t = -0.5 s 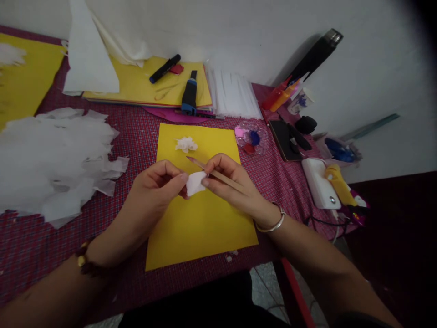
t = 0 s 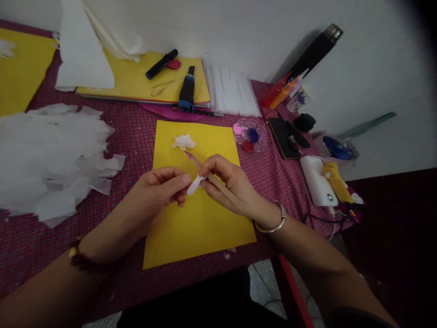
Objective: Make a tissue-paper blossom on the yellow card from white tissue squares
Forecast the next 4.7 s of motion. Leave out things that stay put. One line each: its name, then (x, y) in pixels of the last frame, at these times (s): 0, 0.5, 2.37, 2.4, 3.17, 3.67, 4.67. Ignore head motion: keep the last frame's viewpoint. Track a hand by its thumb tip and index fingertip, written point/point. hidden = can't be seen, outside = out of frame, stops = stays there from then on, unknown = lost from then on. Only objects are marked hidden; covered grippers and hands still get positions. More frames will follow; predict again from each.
wooden-handled paintbrush: (212, 178) (230, 160) (226, 168) (224, 168) (241, 179) (238, 180) (234, 161)
white tissue square: (195, 185) (198, 181) (206, 174) (205, 174) (184, 176) (183, 177) (191, 174)
left hand: (193, 179)/(187, 189) (196, 182)/(188, 187) (155, 167)/(151, 169) (167, 173)/(165, 179) (192, 174)/(189, 172) (176, 172)/(183, 169) (191, 178)/(186, 177)
right hand: (205, 184)/(203, 179) (215, 164)/(221, 160) (213, 177)/(214, 184) (212, 178)/(213, 186) (220, 180)/(199, 180) (217, 177)/(200, 182) (213, 168)/(209, 167)

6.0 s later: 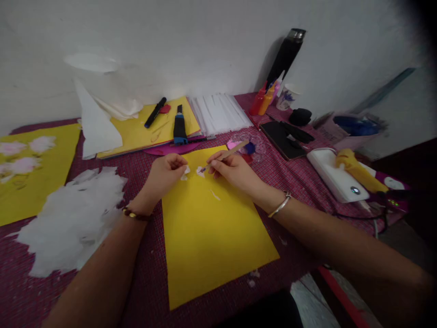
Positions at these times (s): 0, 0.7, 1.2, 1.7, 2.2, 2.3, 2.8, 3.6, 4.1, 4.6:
wooden-handled paintbrush: (225, 155) (209, 153) (194, 131) (210, 155) (210, 154) (207, 155) (209, 154) (203, 157) (204, 157) (211, 152)
white tissue square: (200, 171) (190, 170) (190, 168) (187, 170) (186, 170) (185, 170) (185, 169) (183, 169) (182, 171) hidden
left hand: (187, 168)/(187, 166) (187, 168)/(186, 166) (187, 167)/(187, 166) (185, 167)/(184, 166) (176, 180)/(181, 178) (177, 179)/(180, 179) (178, 177)/(180, 179) (181, 173)/(180, 174) (179, 168)/(178, 174) (177, 170)/(177, 171)
right hand: (210, 161)/(210, 163) (198, 161)/(197, 164) (188, 148)/(188, 151) (195, 164)/(195, 168) (195, 164)/(195, 169) (194, 167)/(194, 171) (194, 163)/(195, 168) (190, 163)/(189, 164) (191, 164)/(190, 167) (200, 153)/(200, 155)

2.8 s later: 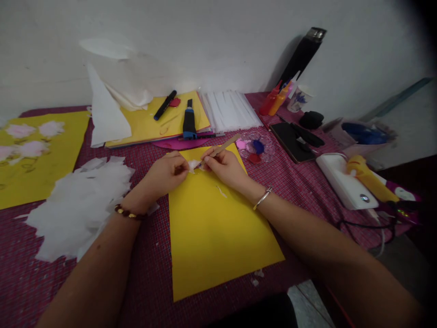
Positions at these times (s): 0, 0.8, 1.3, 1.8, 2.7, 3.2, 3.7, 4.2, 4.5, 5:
wooden-handled paintbrush: (219, 150) (212, 153) (213, 153) (222, 148) (238, 166) (243, 186) (239, 191) (241, 194) (240, 198) (245, 196)
white tissue square: hidden hidden hidden hidden hidden (186, 199) (184, 201) (199, 204) (198, 205) (200, 210)
left hand: (186, 171)/(188, 174) (189, 168)/(188, 169) (187, 163)/(185, 168) (185, 164)/(185, 165) (151, 209)/(149, 211) (198, 200)/(189, 186) (191, 195)/(187, 200) (203, 208)/(201, 200) (203, 206)/(199, 202) (202, 207)/(197, 205)
right hand: (204, 159)/(203, 163) (199, 158)/(198, 160) (200, 159)/(199, 162) (211, 148)/(210, 150) (218, 174)/(217, 174) (222, 192)/(216, 194) (220, 195)/(213, 196) (219, 201)/(210, 202) (218, 203)/(208, 205) (218, 205)/(216, 200)

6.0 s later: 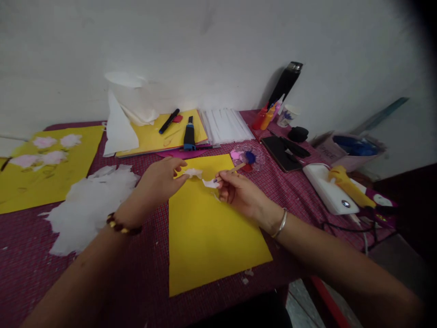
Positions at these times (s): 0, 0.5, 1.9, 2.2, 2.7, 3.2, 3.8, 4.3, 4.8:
wooden-handled paintbrush: (230, 172) (217, 166) (223, 165) (225, 165) (212, 169) (209, 169) (215, 164) (216, 160) (225, 163)
white tissue square: (210, 183) (195, 177) (197, 173) (197, 173) (192, 173) hidden hidden hidden hidden
left hand: (189, 175)/(187, 167) (192, 170)/(192, 173) (190, 176)/(190, 178) (193, 173)/(192, 176) (190, 164)/(188, 170) (186, 163)/(187, 170) (175, 154)/(178, 157) (133, 208)/(144, 204) (147, 196)/(141, 201)
right hand: (220, 172)/(218, 178) (202, 173)/(200, 174) (206, 170)/(205, 173) (209, 168)/(206, 169) (202, 174)/(196, 176) (200, 173)/(195, 176) (202, 169)/(200, 173) (206, 162)/(206, 164) (209, 167)/(208, 167)

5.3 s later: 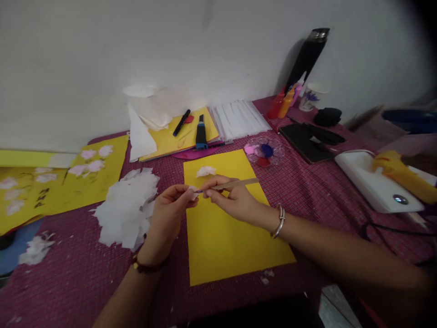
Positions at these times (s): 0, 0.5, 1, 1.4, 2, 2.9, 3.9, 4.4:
wooden-handled paintbrush: (227, 186) (225, 186) (224, 181) (227, 175) (226, 173) (230, 164) (234, 152) (232, 179)
white tissue square: (193, 192) (194, 195) (193, 193) (205, 193) (212, 183) (208, 172) hidden hidden
left hand: (197, 190)/(193, 191) (197, 192)/(194, 192) (193, 192)/(188, 190) (203, 201)/(205, 201) (204, 201)/(208, 188) (205, 168)/(206, 171) (202, 164)/(202, 168) (166, 205)/(167, 204)
right hand: (207, 192)/(202, 193) (206, 192)/(201, 195) (204, 189)/(202, 189) (208, 181)/(205, 183) (216, 173)/(219, 176) (216, 168)/(217, 171) (223, 154)/(227, 158) (221, 180)/(225, 182)

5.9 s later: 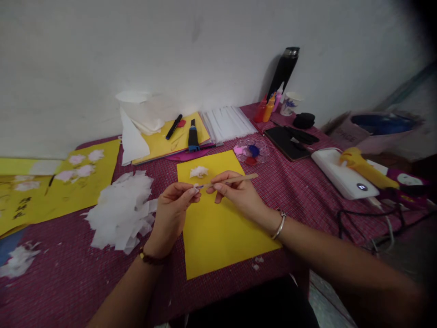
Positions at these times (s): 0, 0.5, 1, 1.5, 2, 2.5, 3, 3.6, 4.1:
wooden-handled paintbrush: (227, 181) (230, 175) (233, 169) (235, 163) (226, 167) (216, 166) (230, 154) (224, 177) (224, 178)
white tissue square: (197, 190) (207, 189) (212, 176) (210, 172) (203, 170) (201, 170) hidden hidden hidden
left hand: (197, 190)/(193, 189) (201, 196)/(200, 200) (192, 178)/(198, 178) (197, 172)/(200, 174) (195, 171)/(198, 173) (195, 168)/(199, 170) (191, 169)/(196, 161) (149, 218)/(154, 208) (136, 206)/(137, 211)
right hand: (213, 184)/(213, 183) (218, 182)/(216, 182) (229, 165)/(229, 169) (227, 160)/(226, 167) (216, 168)/(213, 173) (209, 167)/(206, 174) (221, 154)/(222, 159) (214, 178)/(216, 184) (213, 180)/(214, 185)

